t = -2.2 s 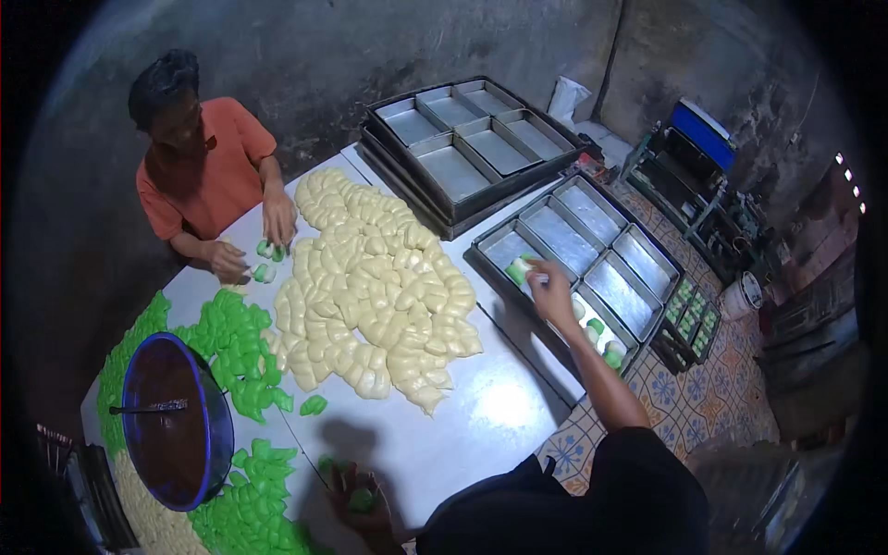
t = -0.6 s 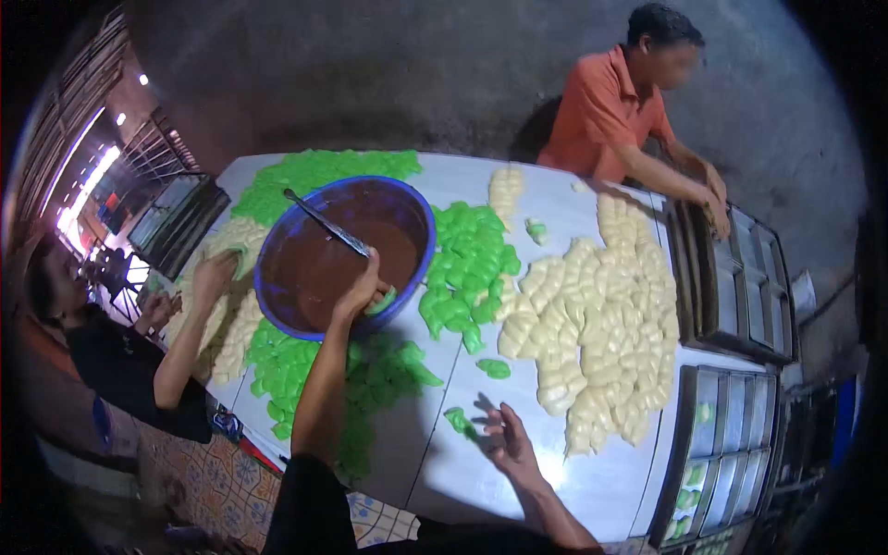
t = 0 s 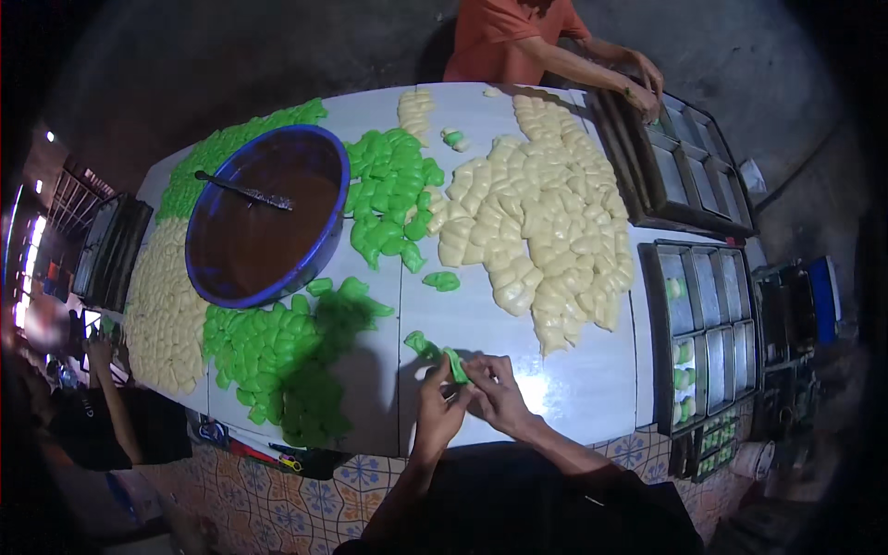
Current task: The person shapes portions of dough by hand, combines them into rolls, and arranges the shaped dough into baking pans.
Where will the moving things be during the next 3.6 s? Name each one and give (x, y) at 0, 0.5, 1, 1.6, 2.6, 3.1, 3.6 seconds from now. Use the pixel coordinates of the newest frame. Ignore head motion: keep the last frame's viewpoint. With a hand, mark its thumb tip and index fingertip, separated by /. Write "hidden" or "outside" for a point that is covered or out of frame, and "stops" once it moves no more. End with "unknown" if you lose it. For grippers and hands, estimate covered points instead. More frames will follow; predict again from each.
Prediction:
green dough piece: (455, 366) (484, 409) (496, 392) stops
cream dough piece: hidden hidden hidden (571, 439) (568, 348) (610, 385) (590, 365)
cream dough piece: hidden hidden hidden hidden hidden (494, 371) (417, 407)
left hand: (469, 378)/(459, 353) (483, 397)/(479, 388) (462, 390)/(458, 377) (479, 394)/(484, 385) (524, 361)/(515, 348) (490, 373)/(495, 358) (402, 416)/(416, 411)
right hand: (473, 383)/(471, 361) (493, 396)/(489, 378) (514, 391)/(536, 357) (551, 438)/(558, 431) (553, 342)/(565, 344) (622, 382)/(619, 378) (491, 368)/(480, 353)

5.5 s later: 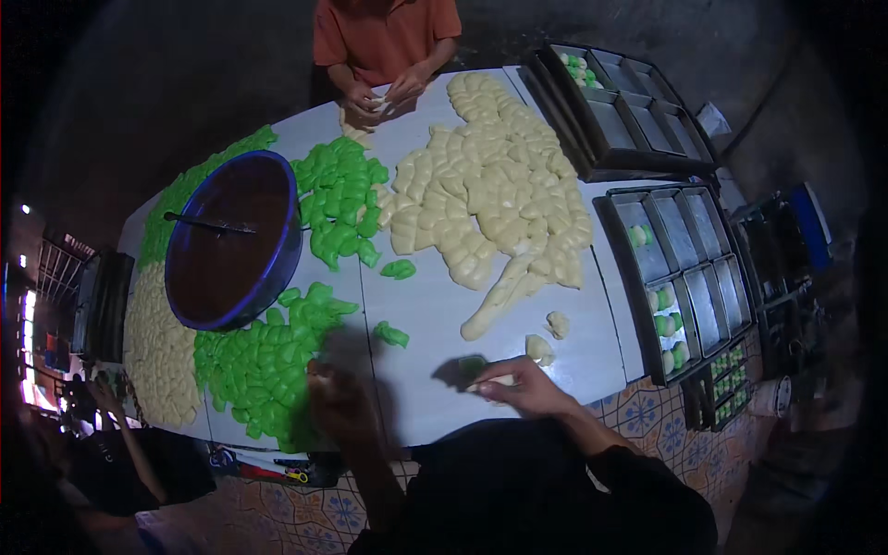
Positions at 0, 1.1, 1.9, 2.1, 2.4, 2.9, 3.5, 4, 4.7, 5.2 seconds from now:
green dough piece: (472, 369) hidden hidden hidden hidden hidden (466, 367) (466, 395) stops
cream dough piece: (493, 382) (436, 376) (272, 250) (408, 327) (418, 349) (462, 379) (468, 351) (463, 378) stops
cream dough piece: (538, 350) (538, 350) (538, 350) (538, 350) (538, 350) (538, 350) (538, 350) (539, 341) (441, 365) (262, 228)
left hand: (311, 383)/(315, 365) (417, 373)/(420, 362) (248, 233)/(294, 254) (338, 309)/(397, 301) (428, 364)/(422, 343) (455, 374)/(432, 354) (405, 376)/(407, 371) (419, 378)/(420, 377) (432, 371)/(434, 360) (245, 222)/(264, 223)
right hand: (485, 383)/(476, 383) (420, 372)/(407, 361) (429, 345)/(438, 292) (428, 330)/(418, 326) (437, 364)/(425, 346) (460, 367)/(457, 352) (470, 374)/(455, 350) (526, 358)/(521, 343) (428, 363)/(415, 348) (446, 351)/(440, 282)

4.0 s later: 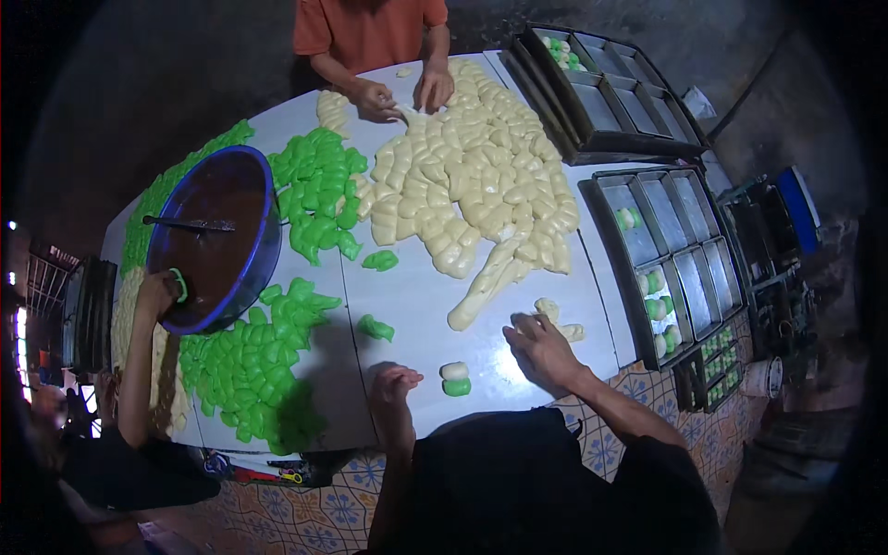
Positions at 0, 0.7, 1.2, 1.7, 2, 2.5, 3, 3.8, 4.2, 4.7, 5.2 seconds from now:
green dough piece: (457, 387) (457, 387) (457, 387) (457, 387) (456, 387) (455, 386) (454, 385) (612, 265) (640, 246) (626, 227) (638, 251)
cream dough piece: (454, 370) (454, 370) (454, 370) (454, 370) (454, 370) (454, 370) (454, 370) (617, 256) (626, 253) (636, 250) (645, 248)
cream dough piece: (526, 330) (427, 361) (237, 229) (346, 304) (393, 343) (446, 401) (459, 402) (610, 274) (616, 268) (624, 261) (632, 254)
cream dough piece: (570, 332) (570, 332) (570, 332) (570, 332) (570, 332) (570, 332) (570, 332) (570, 332) (570, 332) (570, 332) (519, 355)
left hand: (405, 374)/(407, 373) (418, 367)/(420, 355) (220, 223)/(240, 223) (283, 290)/(333, 283) (396, 355)/(394, 336) (436, 387)/(433, 382) (439, 425)/(419, 407) (441, 372)/(441, 361) (423, 363)/(425, 356) (406, 377)/(407, 370) (449, 372)/(456, 362)
right hand: (513, 348)/(508, 333) (414, 360)/(400, 344) (431, 346)/(422, 274) (401, 314)/(389, 303) (415, 352)/(409, 338) (444, 390)/(438, 377) (474, 417)/(469, 377) (587, 268)/(617, 234) (629, 241)/(653, 219) (627, 233)/(632, 218) (513, 362)/(516, 344)

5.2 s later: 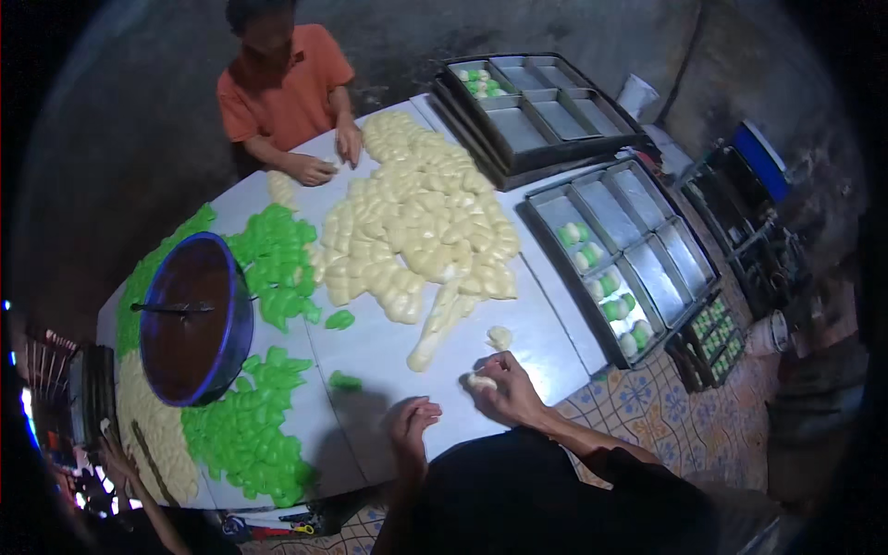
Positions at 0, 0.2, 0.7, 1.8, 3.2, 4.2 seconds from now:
green dough piece: (344, 382) (344, 382) (344, 382) (344, 382) (355, 376) (250, 299)
cream dough piece: (481, 382) (426, 399) (360, 374) (341, 374) (363, 407) (363, 407)
left hand: (421, 406)/(427, 397) (420, 401)/(424, 387) (308, 411)/(366, 360) (336, 381)/(355, 369) (354, 428)/(349, 419) (206, 312)/(243, 297)
right hand: (481, 389)/(480, 371) (436, 407)/(422, 388) (396, 395)/(372, 341) (389, 382)/(378, 366) (363, 387)/(346, 379) (386, 362)/(362, 327)

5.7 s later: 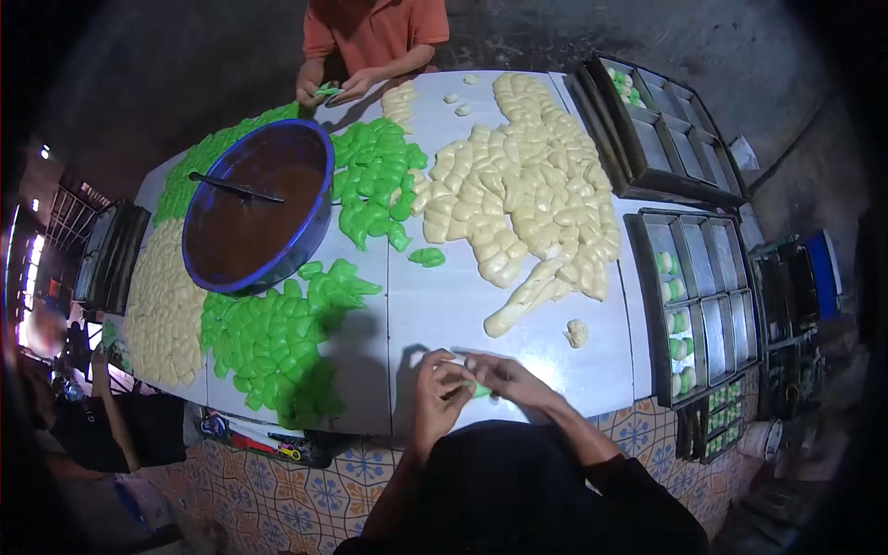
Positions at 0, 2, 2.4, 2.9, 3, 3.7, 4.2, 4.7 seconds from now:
green dough piece: (479, 388) (462, 376) (462, 376) (462, 376) (462, 376) (455, 373) (449, 371) (669, 224)
cream dough piece: (576, 333) (373, 240) (308, 211) (433, 326) (455, 340) (455, 365) (455, 362) (675, 223)
cream dough piece: (458, 375) (458, 375) (458, 375) (458, 375) (458, 375) (458, 375) (462, 382) (667, 220)
left hand: (471, 383)/(455, 358) (300, 259)/(365, 235) (293, 192)/(310, 224) (440, 340)/(434, 320) (453, 350)/(445, 330) (419, 377)/(401, 355) (386, 375)/(389, 369) (409, 338)/(412, 326)
right hand: (478, 376)/(468, 349) (464, 338)/(448, 282) (453, 324)/(460, 272) (457, 346)/(445, 328) (467, 343)/(458, 330) (460, 372)/(438, 351) (448, 396)/(439, 371) (646, 226)/(671, 215)

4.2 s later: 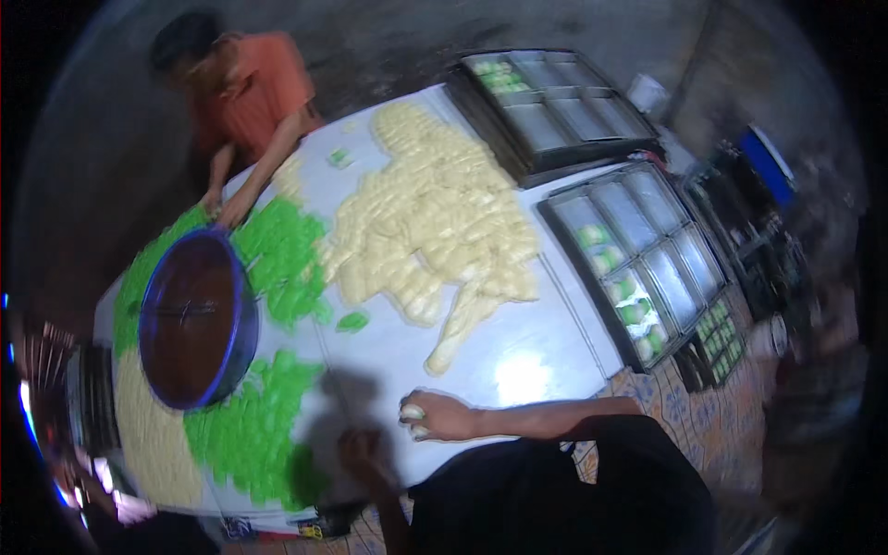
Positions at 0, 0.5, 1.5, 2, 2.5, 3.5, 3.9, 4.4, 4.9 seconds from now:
green dough piece: (412, 418) (580, 197) (578, 209) stops
cream dough piece: (412, 409) (586, 192) (586, 205) stops
cream dough piece: (418, 432) (571, 200) (569, 213) stops
cream dough lump: hidden hidden (472, 325) (563, 460) (511, 367) stops
cream dough piece: hidden hidden (450, 341) (405, 369) (398, 419) (395, 416) (389, 409) (316, 342) (233, 325)
left hand: (358, 440)/(359, 434) (363, 401)/(362, 389) (446, 357)/(438, 343) (381, 384)/(388, 382) (393, 412)/(389, 418) (367, 403)/(383, 373) (386, 410)/(387, 405) (249, 385)/(288, 334) (224, 316)/(238, 327)
right hand: (421, 440)/(403, 421) (557, 207)/(581, 185) (470, 336)/(474, 324) (576, 440)/(550, 436) (422, 407)/(413, 389) (410, 426)/(389, 405) (401, 396)/(390, 386) (390, 382)/(371, 337) (379, 375)/(370, 335)

